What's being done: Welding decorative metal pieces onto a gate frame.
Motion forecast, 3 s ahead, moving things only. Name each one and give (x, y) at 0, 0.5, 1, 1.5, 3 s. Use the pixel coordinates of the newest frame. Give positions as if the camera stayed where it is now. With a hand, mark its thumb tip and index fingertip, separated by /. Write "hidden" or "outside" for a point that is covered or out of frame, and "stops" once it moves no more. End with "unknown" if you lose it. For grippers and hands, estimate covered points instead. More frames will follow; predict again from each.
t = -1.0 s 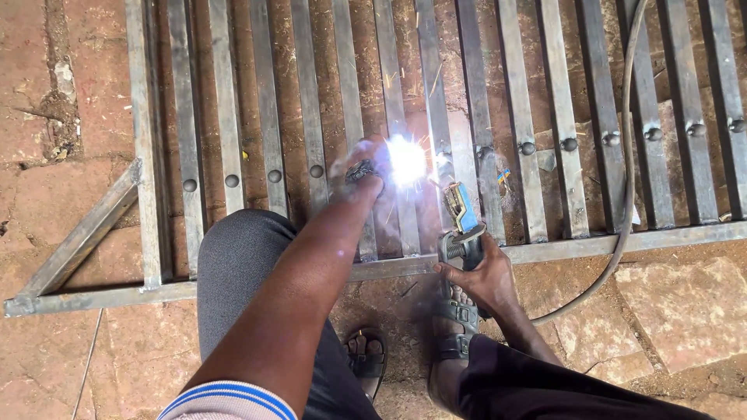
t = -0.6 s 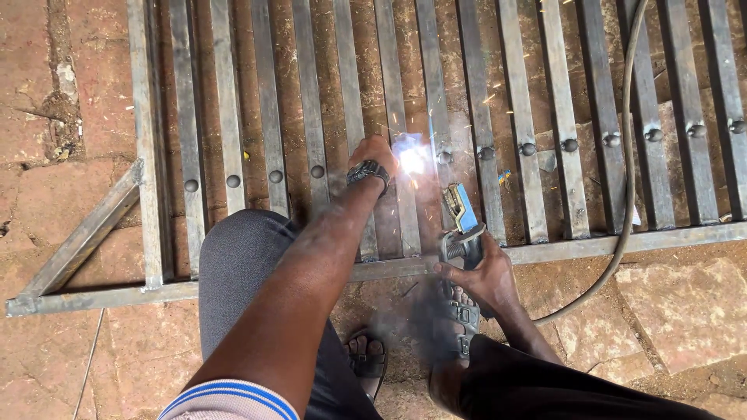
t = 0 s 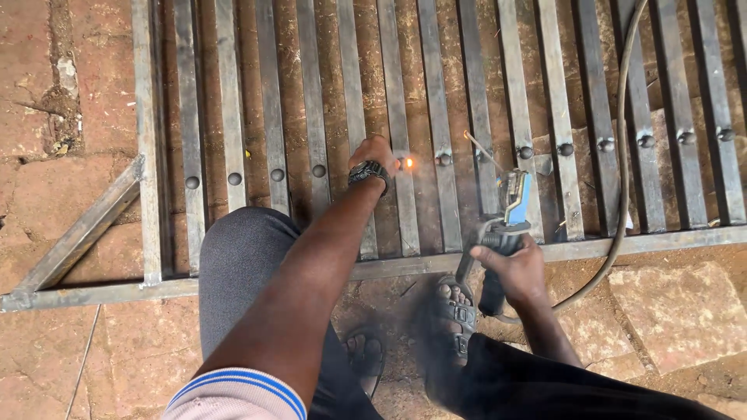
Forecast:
blue welding electrode holder: (510, 218) (417, 235) (418, 228) (415, 225) (443, 203)
left hand: (399, 163)/(384, 150) (391, 69)/(376, 61) outside outside outside
right hand: (473, 252)/(491, 236) (427, 260)/(438, 225) (424, 251)/(435, 215) (420, 247)/(431, 209) (447, 228)/(448, 211)

